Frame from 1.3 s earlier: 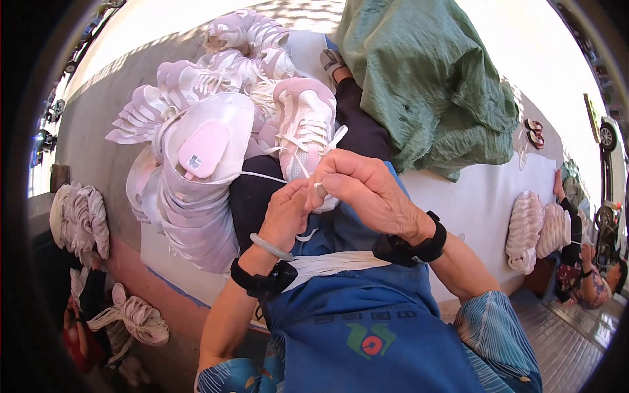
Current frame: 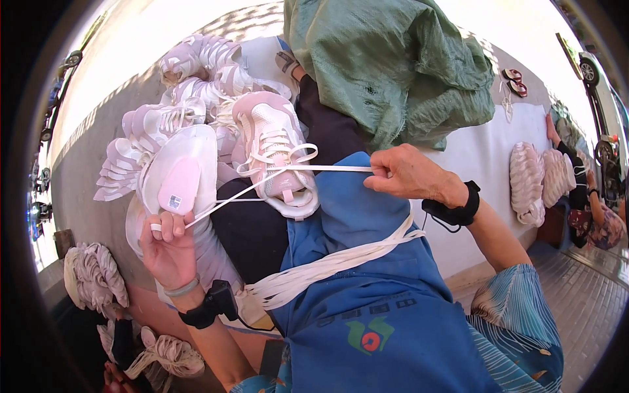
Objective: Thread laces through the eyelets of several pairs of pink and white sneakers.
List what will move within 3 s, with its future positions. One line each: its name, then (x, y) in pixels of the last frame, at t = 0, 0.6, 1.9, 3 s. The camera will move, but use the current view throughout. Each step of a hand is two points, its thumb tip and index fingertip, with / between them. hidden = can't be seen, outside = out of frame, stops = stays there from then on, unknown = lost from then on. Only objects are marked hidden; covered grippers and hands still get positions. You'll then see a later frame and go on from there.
left hand: (146, 221)/(157, 239) (242, 214)/(235, 212) (248, 188)/(247, 186) (257, 172)/(254, 173)
right hand: (373, 185)/(390, 180) (332, 187)/(329, 183) (316, 167)/(318, 163) (311, 171)/(310, 165)

